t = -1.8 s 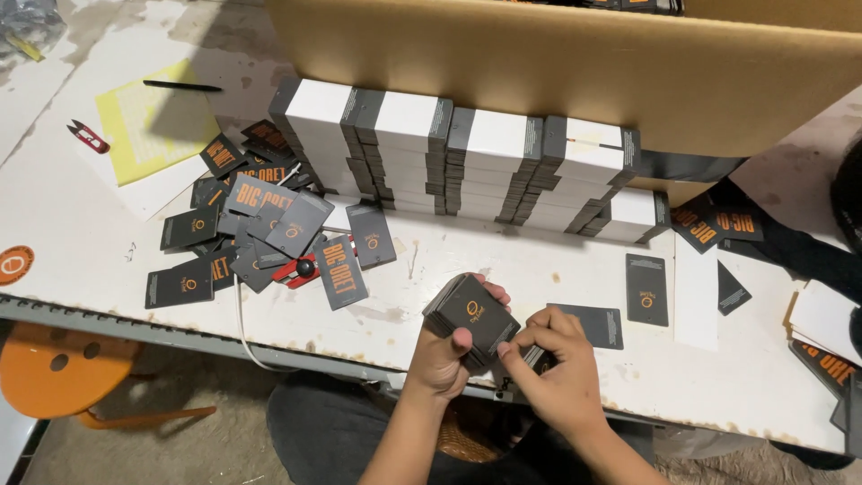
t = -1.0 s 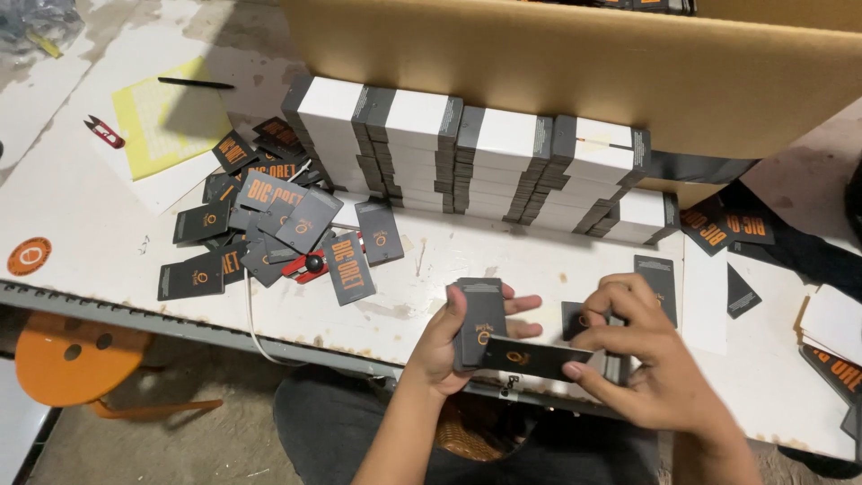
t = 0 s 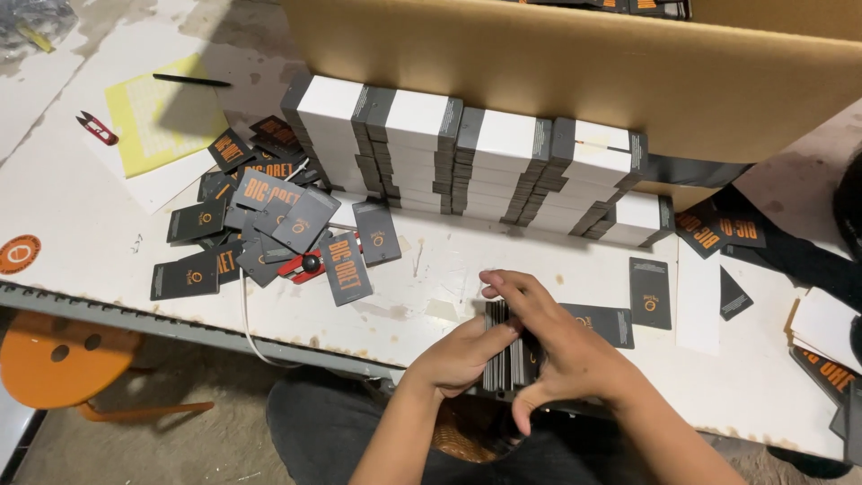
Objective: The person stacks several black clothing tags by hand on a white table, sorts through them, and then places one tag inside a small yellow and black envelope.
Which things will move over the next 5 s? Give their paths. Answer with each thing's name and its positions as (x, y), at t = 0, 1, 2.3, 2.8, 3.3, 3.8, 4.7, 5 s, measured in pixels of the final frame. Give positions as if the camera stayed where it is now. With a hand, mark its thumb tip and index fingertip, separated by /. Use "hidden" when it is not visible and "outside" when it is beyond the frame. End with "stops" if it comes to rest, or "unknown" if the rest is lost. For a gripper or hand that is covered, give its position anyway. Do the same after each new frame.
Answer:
stack of black clothing tags: (505, 350) (523, 349) (518, 310) (517, 316) (509, 317) stops
black tag with orange lettering: (739, 229) (739, 229) (739, 229) (727, 229) (734, 249) (619, 289) hidden hidden
black tag with orange lettering: (700, 232) (700, 232) (700, 232) (700, 232) (700, 232) (700, 232) (700, 232) (738, 267)
left hand: (516, 323)/(525, 314) (556, 360)/(546, 312) (546, 353)/(548, 313) (549, 362)/(548, 318) (541, 358)/(542, 318) (541, 355)/(540, 313) (538, 355)/(533, 304) (536, 356)/(533, 308)
right hand: (517, 434)/(491, 279) (496, 387)/(551, 282) (819, 209)/(803, 197) (726, 242)/(738, 202) (755, 272)/(770, 238) (630, 317)/(653, 297) (757, 241)/(754, 231) (733, 275)/(750, 258)

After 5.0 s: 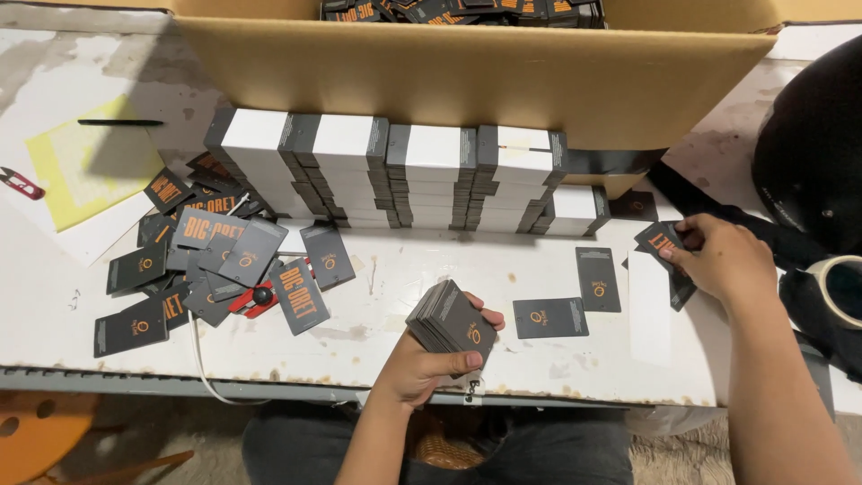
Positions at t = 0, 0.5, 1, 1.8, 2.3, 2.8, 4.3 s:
stack of black clothing tags: (451, 323) (458, 321) (453, 332) (478, 305) (490, 285) (471, 303) (440, 302)
black tag with orange lettering: (664, 245) (516, 300) (460, 328) hidden hidden hidden hidden
left hand: (481, 358)/(476, 311) (489, 349)/(489, 309) (462, 329)/(476, 311) (498, 301)/(486, 275) (514, 293)/(508, 267) (484, 308)/(483, 278) (462, 297)/(446, 282)
right hand: (666, 252)/(680, 234) (520, 304)/(525, 284) (477, 407)/(462, 307) (460, 351)/(498, 240) (482, 322)/(474, 238) (504, 363)/(479, 215) (482, 277)/(488, 260)

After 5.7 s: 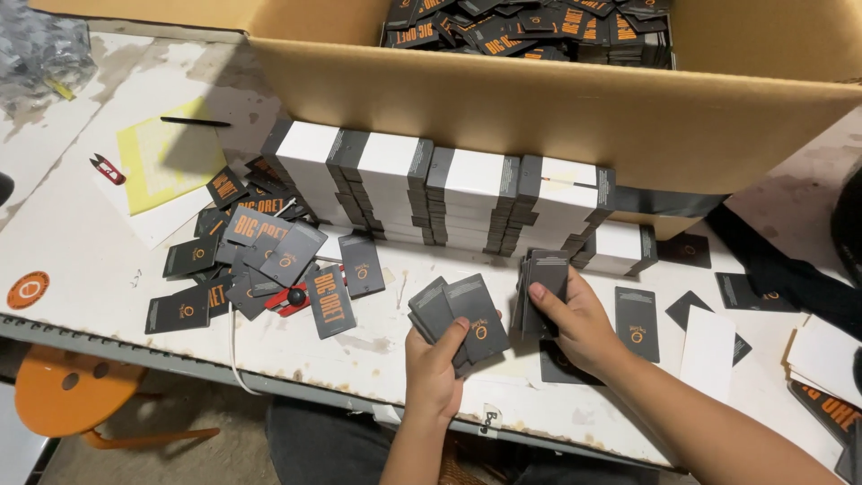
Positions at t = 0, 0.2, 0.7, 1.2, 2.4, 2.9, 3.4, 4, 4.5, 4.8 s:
stack of black clothing tags: (461, 321) (483, 321) (484, 316) (485, 318) (485, 322) (485, 324) (484, 323) (485, 323) (497, 317) (500, 322)
left hand: (466, 319)/(461, 304) (483, 322)/(480, 309) (474, 317)/(472, 301) (471, 317)/(467, 301) (476, 316)/(477, 316) (475, 313)/(468, 301) (463, 312)/(447, 318) (463, 311)/(427, 329) (462, 316)/(445, 330) (460, 314)/(474, 298)
right hand: (537, 288)/(531, 273) (510, 313)/(503, 296) (521, 307)/(509, 285) (526, 304)/(512, 270) (509, 317)/(501, 302) (514, 320)/(502, 303) (520, 317)/(509, 295) (521, 321)/(508, 298) (524, 313)/(510, 296) (509, 330)/(495, 308)

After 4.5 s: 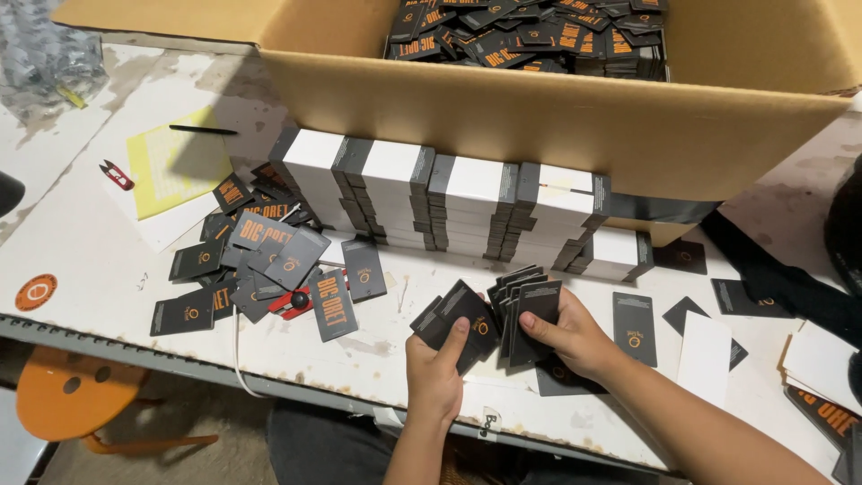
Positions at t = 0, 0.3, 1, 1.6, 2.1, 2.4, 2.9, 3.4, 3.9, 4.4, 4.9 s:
stack of black clothing tags: (496, 321) (498, 325) (517, 323) (571, 325) (493, 341) (508, 342) (515, 343) (510, 346) (506, 346) (497, 343) (514, 345)
black tag with orange logo: (567, 380) (567, 380) (567, 380) (736, 390) (740, 398) stops
black tag with orange logo: (634, 329) (634, 329) (634, 329) (686, 318) (675, 318) stops
black tag with orange logo: (706, 333) (706, 333) (706, 333) (729, 309) (721, 308) stops
white paper strip: (704, 360) (704, 360) (704, 360) (754, 362) (750, 353) stops
thin bunch of black tags: (455, 323) (448, 330) (477, 350) (568, 350) (643, 349) stops
left hand: (461, 320)/(444, 333) (459, 317)/(474, 302) (461, 334)/(451, 310) (589, 353)/(561, 313) (465, 324)/(462, 297) (482, 315)/(496, 310) (491, 318)/(479, 282) (480, 315)/(483, 297) (502, 358)/(490, 337) (493, 361)/(481, 346) (483, 364)/(487, 346)
right hand: (522, 316)/(509, 300) (507, 332)/(494, 312) (515, 347)/(511, 307) (567, 338)/(558, 305) (489, 359)/(480, 298) (554, 349)/(529, 268) (607, 294)/(537, 289) (519, 369)/(516, 335) (512, 356)/(523, 340) (492, 372)/(504, 325) (519, 365)/(520, 333)

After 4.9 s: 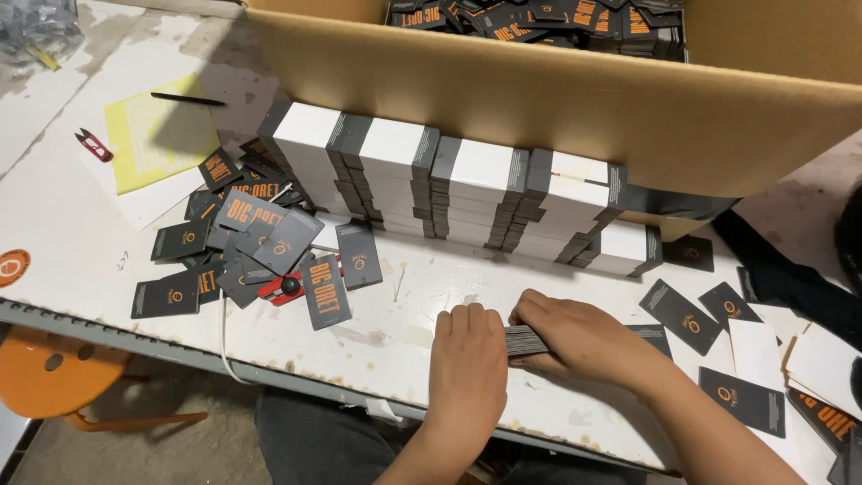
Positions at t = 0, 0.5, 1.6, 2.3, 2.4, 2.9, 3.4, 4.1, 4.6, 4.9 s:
stack of black clothing tags: (515, 341) (518, 340) (493, 320) (502, 324) (502, 325) (498, 330) (501, 320) (495, 349) (513, 337) (515, 338)
left hand: (482, 359)/(487, 341) (477, 355)/(497, 341) (527, 342)/(473, 259) (530, 337)/(507, 309) (527, 334)/(505, 314) (527, 337)/(502, 309) (528, 343)/(508, 302) (474, 361)/(483, 344) (486, 329)/(495, 336) (490, 325)/(494, 341)
right hand: (520, 362)/(522, 329) (536, 376)/(527, 329) (514, 341)/(510, 308) (571, 325)/(508, 253) (521, 293)/(473, 247) (489, 234)/(489, 273) (521, 302)/(504, 266) (512, 349)/(519, 346) (503, 373)/(517, 317) (504, 366)/(526, 336)

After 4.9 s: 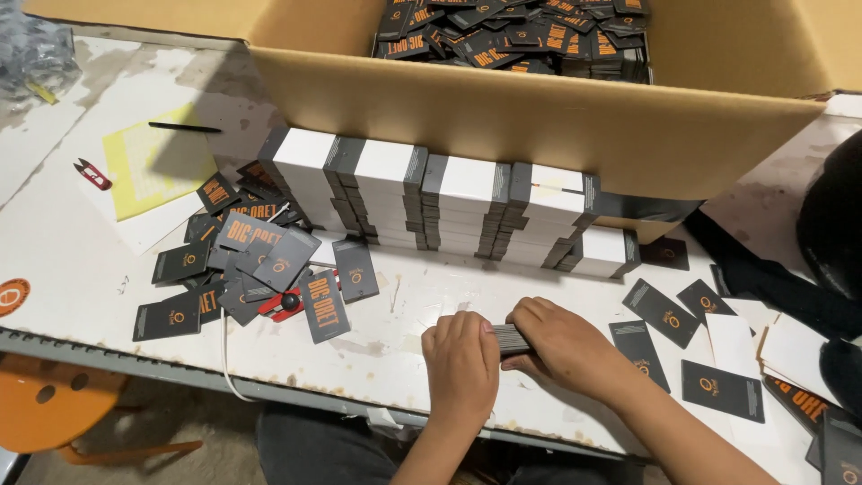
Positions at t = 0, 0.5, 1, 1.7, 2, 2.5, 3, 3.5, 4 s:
stack of black clothing tags: (508, 338) (518, 340) (519, 349) (451, 317) (456, 318) stops
left hand: (483, 327)/(488, 342) (490, 357)/(501, 329) (490, 363)/(496, 343) (459, 321)/(463, 301) (463, 332)/(454, 303) (469, 329)/(463, 307) (472, 327)/(463, 311) (469, 325)/(464, 311) (464, 324)/(457, 312)
right hand: (499, 366)/(518, 336) (521, 377)/(568, 287) (543, 364)/(533, 328) (464, 332)/(456, 291) (498, 315)/(492, 270) (488, 313)/(484, 300) (486, 315)/(474, 294) (477, 325)/(477, 309) (485, 318)/(482, 294)

